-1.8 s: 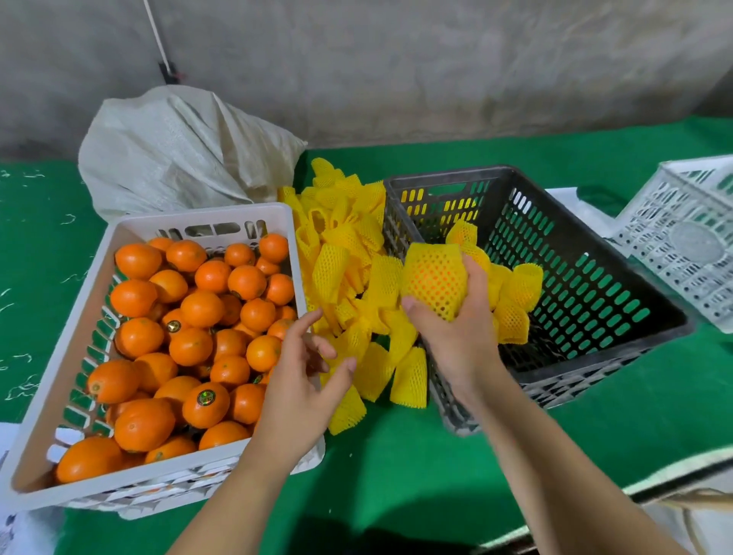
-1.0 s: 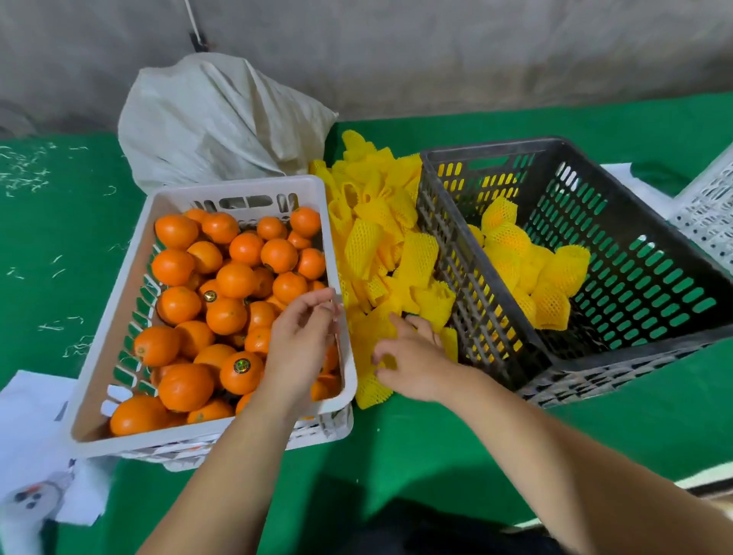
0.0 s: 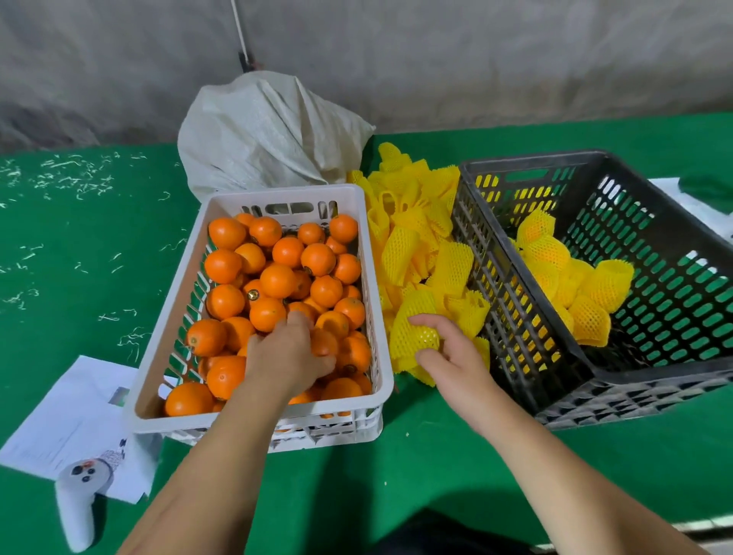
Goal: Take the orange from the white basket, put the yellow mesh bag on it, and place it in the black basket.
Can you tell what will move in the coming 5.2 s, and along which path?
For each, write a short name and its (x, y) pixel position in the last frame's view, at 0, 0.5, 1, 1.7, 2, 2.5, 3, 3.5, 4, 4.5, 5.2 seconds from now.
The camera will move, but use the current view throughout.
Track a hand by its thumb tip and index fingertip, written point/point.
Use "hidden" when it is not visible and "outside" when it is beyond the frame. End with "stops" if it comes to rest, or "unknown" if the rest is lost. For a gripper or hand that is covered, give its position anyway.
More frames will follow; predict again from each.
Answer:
orange: (354, 343) (393, 331) (392, 341) (367, 327) (392, 329) (397, 323) (396, 323) (403, 324) (478, 278) hidden hidden
yellow mesh sleeve: (413, 328) (431, 310) (428, 295) (405, 298) (405, 292) (403, 296) (391, 307) (398, 315) (471, 273) hidden hidden
left hand: (333, 350)/(308, 323) (374, 318)/(400, 306) (395, 330)/(410, 319) (399, 337)/(362, 287) (409, 338)/(386, 299) (413, 335)/(395, 304) (399, 333)/(394, 302) (411, 343)/(390, 300) (402, 343)/(353, 286) (403, 337)/(365, 284) (357, 370)/(361, 328)
right hand: (421, 351)/(411, 317) (431, 323)/(439, 281) (423, 301)/(440, 279) (409, 334)/(404, 322) (417, 329)/(416, 319) (420, 335)/(410, 325) (409, 340)/(413, 296) (395, 329)/(416, 302) (438, 298)/(496, 244) (487, 259)/(533, 215) (421, 381)/(431, 369)

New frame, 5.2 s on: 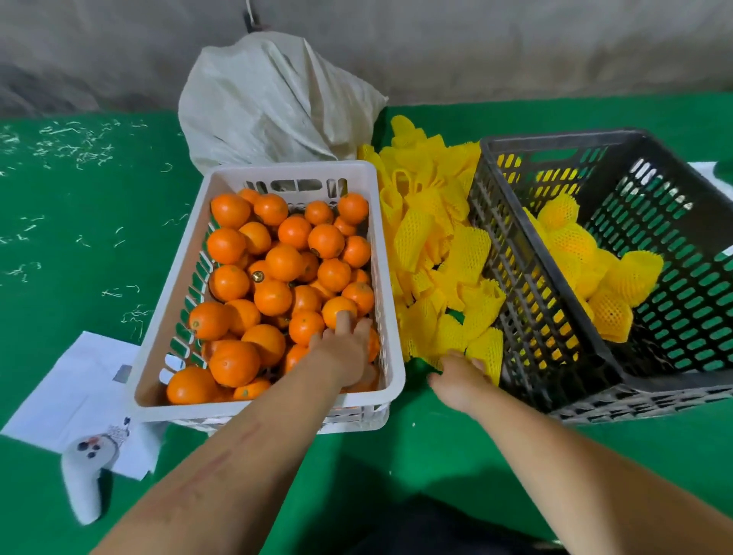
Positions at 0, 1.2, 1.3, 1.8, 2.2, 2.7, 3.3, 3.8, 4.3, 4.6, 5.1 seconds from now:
orange: hidden (412, 340) (407, 331) (371, 308) (405, 313) (398, 309) (401, 303) (388, 301) (383, 300) (410, 314) (645, 222)
yellow mesh sleeve: (447, 341) (442, 278) (435, 281) (406, 290) (419, 282) (402, 297) (403, 302) (389, 302) (384, 300) (411, 315) (647, 218)
left hand: (365, 359)/(370, 316) (410, 350)/(415, 315) (411, 335)/(411, 312) (393, 306)/(376, 273) (423, 330)/(395, 294) (400, 328)/(376, 271) (425, 330)/(384, 284) (417, 331)/(372, 273) (411, 332)/(365, 273) (430, 328)/(380, 262) (406, 315)/(398, 282)
right hand: (430, 372)/(440, 359) (425, 308)/(428, 289) (431, 300)/(428, 287) (406, 328)/(404, 312) (439, 310)/(428, 291) (426, 339)/(424, 295) (432, 328)/(431, 285) (431, 344)/(439, 308) (426, 348)/(424, 331) (372, 350)/(425, 279) (578, 233)/(657, 228)

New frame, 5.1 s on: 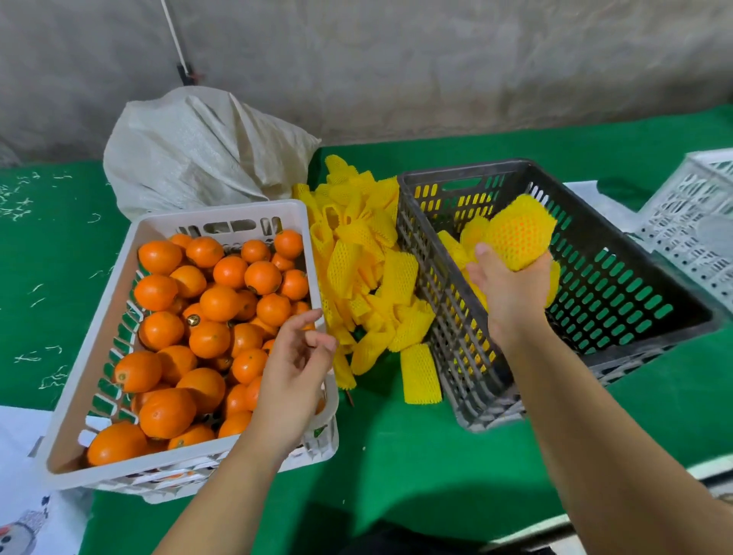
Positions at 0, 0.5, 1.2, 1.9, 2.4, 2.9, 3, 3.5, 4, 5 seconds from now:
orange: (519, 236) (540, 343) stops
yellow mesh sleeve: (520, 232) (541, 343) stops
orange: hidden hidden hidden (302, 315) (339, 346) (334, 338) (346, 336) (297, 305) (314, 229) (271, 270)
yellow mesh sleeve: (410, 326) (410, 326) (410, 326) (375, 309) (359, 315) (350, 300) (353, 300) (293, 258) (292, 166) (268, 258)
left hand: (330, 339)/(321, 309) (316, 335)/(318, 317) (306, 390)/(304, 341) (314, 306)/(316, 310) (343, 338)/(343, 326) (348, 354)/(330, 309) (362, 355)/(336, 312) (303, 298)/(270, 267) (310, 217)/(277, 154) (314, 295)/(245, 239)
right hand: (473, 249)/(536, 240) (424, 286)/(437, 239) (431, 408)/(408, 386) (395, 298)/(396, 288) (364, 323)/(360, 314) (361, 321)/(348, 309) (374, 312)/(356, 303) (339, 311)/(328, 265) (371, 195)/(355, 148) (332, 280)/(315, 257)

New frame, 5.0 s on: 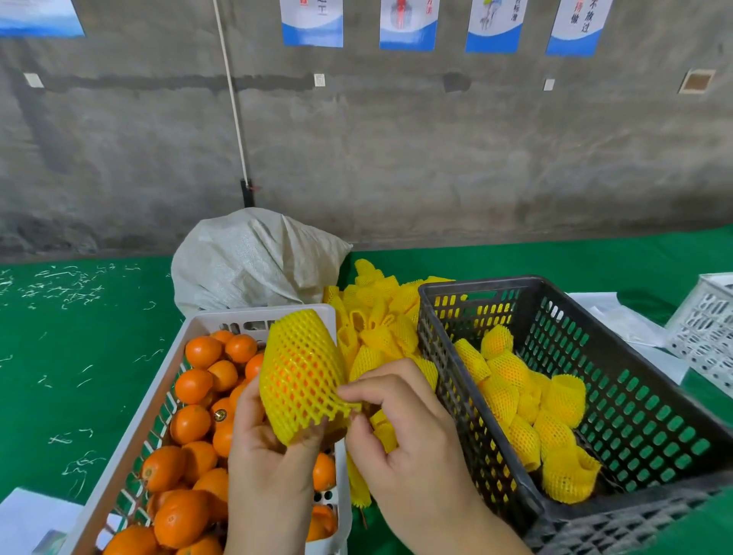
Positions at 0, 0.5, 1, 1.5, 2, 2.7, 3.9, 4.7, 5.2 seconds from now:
orange: (302, 383) (351, 408) (510, 346) (479, 340) stops
yellow mesh sleeve: (302, 375) (350, 399) (510, 343) (480, 339) stops
orange: hidden hidden hidden hidden (258, 468) (309, 437) (333, 471) (354, 471) (359, 468)
yellow mesh sleeve: (421, 504) (421, 504) (421, 504) (421, 504) (427, 487) (384, 440) (360, 437) (357, 440) (360, 449)
left hand: (338, 417)/(287, 362) (366, 399)/(317, 347) (338, 440)/(301, 398) (327, 457)/(327, 423) (291, 512)/(292, 489) (305, 433)/(297, 407) (350, 454)/(341, 431) (372, 473)/(359, 431) (383, 488)/(359, 439)
right hand: (355, 406)/(342, 387) (322, 454)/(364, 364) (492, 363)/(535, 340) (426, 425)/(428, 386) (403, 534)/(418, 491) (395, 448)/(415, 424) (373, 452)/(368, 432) (388, 460)/(372, 431) (394, 481)/(383, 435)

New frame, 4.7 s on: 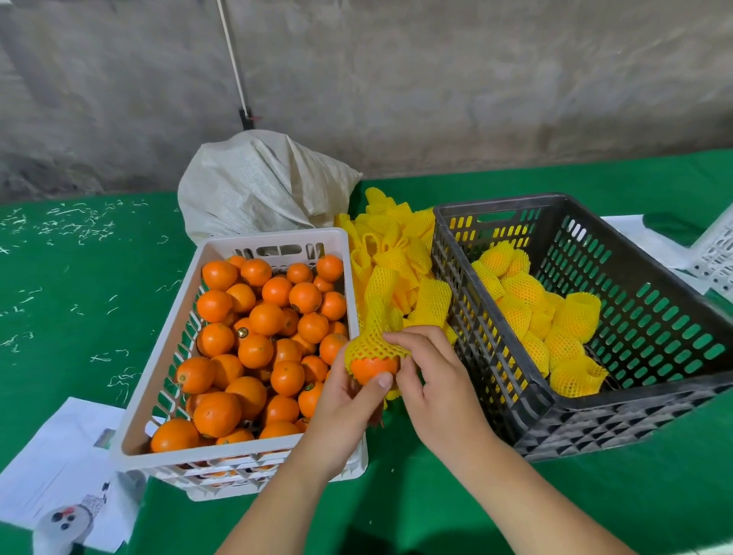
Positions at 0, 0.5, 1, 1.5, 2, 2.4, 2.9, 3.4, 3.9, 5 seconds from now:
orange: (373, 364) (379, 364) (380, 358) (397, 354) (417, 346) (387, 362) (537, 280) (605, 371) stops
yellow mesh sleeve: (377, 332) (380, 344) (381, 351) (395, 352) (414, 347) (387, 366) (539, 276) (605, 371) stops
orange: (336, 419) (336, 419) (336, 419) (336, 419) (336, 419) (336, 419) (336, 419) (336, 419) (330, 421) (364, 372)
yellow mesh sleeve: hidden hidden hidden hidden hidden hidden (397, 365) (397, 365) (384, 371) (369, 316)
left hand: (390, 368)/(377, 335) (401, 383)/(377, 342) (389, 377)/(364, 328) (367, 368)/(370, 343) (387, 377)/(387, 353) (385, 355)/(374, 334) (353, 345)/(372, 336) (355, 352)/(362, 339) (340, 418)/(340, 419) (360, 363)/(375, 351)
right hand: (405, 357)/(390, 332) (411, 379)/(400, 338) (363, 380)/(384, 332) (391, 371)/(388, 340) (393, 371)/(429, 317) (375, 383)/(402, 326) (503, 294)/(557, 260) (441, 351)/(443, 317) (381, 437)/(376, 402) (382, 352)/(375, 335)

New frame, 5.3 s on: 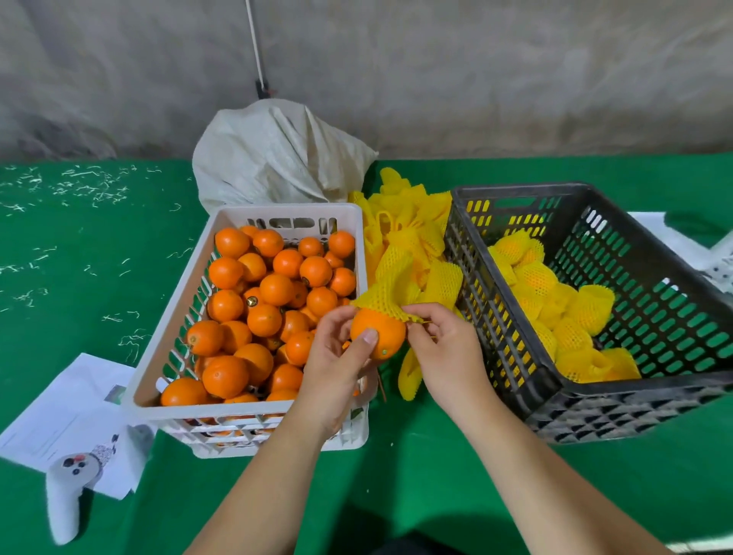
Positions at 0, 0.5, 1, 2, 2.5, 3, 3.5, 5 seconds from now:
orange: (377, 332) (362, 323) (398, 332) (381, 337) (365, 332) (521, 267) hidden hidden
yellow mesh sleeve: (386, 286) (370, 306) (397, 312) (378, 326) (361, 331) (522, 264) hidden hidden
yellow mesh sleeve: (410, 374) (410, 374) (410, 374) (410, 374) (410, 374) (410, 374) (410, 374) (363, 328)
left hand: (377, 324)/(363, 307) (347, 315)/(358, 310) (410, 351)/(387, 315) (396, 353)/(369, 306) (392, 358)/(348, 298) (398, 359)/(387, 312) (384, 342)/(390, 324) (344, 396)/(339, 395)
right hand: (408, 322)/(399, 308) (387, 348)/(385, 339) (423, 342)/(410, 319) (411, 345)/(406, 295) (380, 341)/(406, 298) (492, 282)/(546, 243) (484, 314)/(501, 282) (375, 352)/(369, 335)

